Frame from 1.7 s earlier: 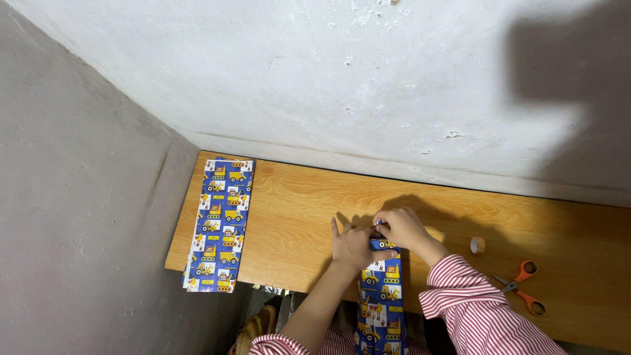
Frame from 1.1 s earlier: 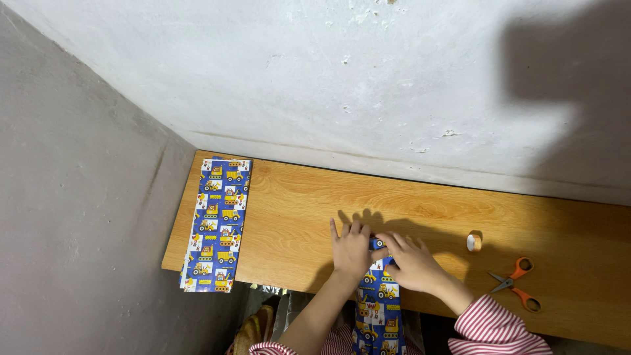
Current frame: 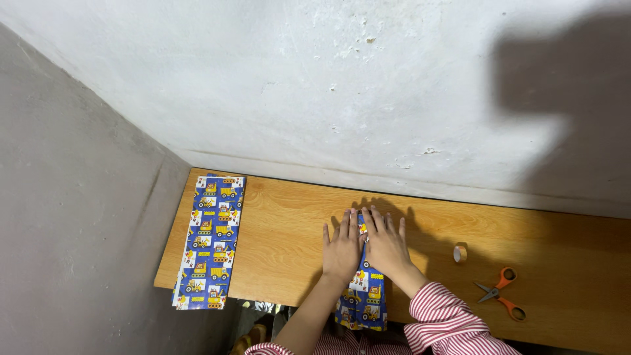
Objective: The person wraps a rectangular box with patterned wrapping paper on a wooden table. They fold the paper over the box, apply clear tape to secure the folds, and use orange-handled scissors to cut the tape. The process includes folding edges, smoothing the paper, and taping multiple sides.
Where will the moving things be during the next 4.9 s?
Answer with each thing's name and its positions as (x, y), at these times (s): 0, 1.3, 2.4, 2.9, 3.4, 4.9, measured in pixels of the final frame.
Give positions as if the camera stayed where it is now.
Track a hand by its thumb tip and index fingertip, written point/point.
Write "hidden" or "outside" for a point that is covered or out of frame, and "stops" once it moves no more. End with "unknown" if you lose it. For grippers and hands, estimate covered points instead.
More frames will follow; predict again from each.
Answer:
small roll of clear tape: (459, 253) (459, 253) (461, 252) (466, 259) (474, 255) (465, 259)
left hand: (364, 235)/(353, 211) (429, 271)/(424, 253) (457, 269)/(449, 250) (457, 270)/(454, 262) (459, 261)/(451, 257) (450, 264)/(446, 254)
right hand: (369, 241)/(366, 209) (464, 268)/(463, 241) (458, 253)/(455, 251) (460, 274)/(459, 249) (470, 266)/(469, 242) (465, 265)/(466, 254)

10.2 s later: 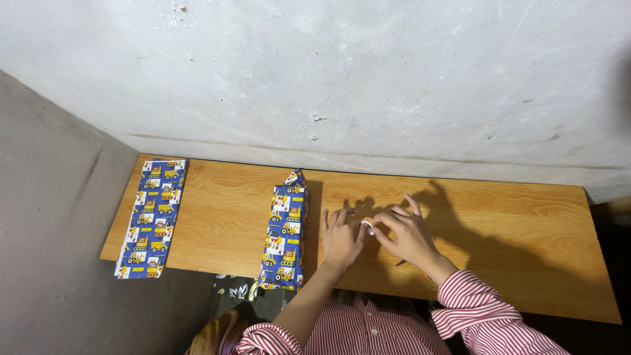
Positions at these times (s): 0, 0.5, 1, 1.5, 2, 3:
small roll of clear tape: (368, 226) (374, 230) (375, 231) (378, 231) stops
left hand: (365, 225)/(361, 225) (371, 232)/(362, 229) (368, 231)/(363, 228) (373, 235)/(371, 225) stops
right hand: (374, 229)/(375, 225) (382, 233)/(375, 224) (377, 236)/(373, 227) (381, 235)/(378, 229) (382, 236)/(383, 229) (387, 237)/(385, 228)

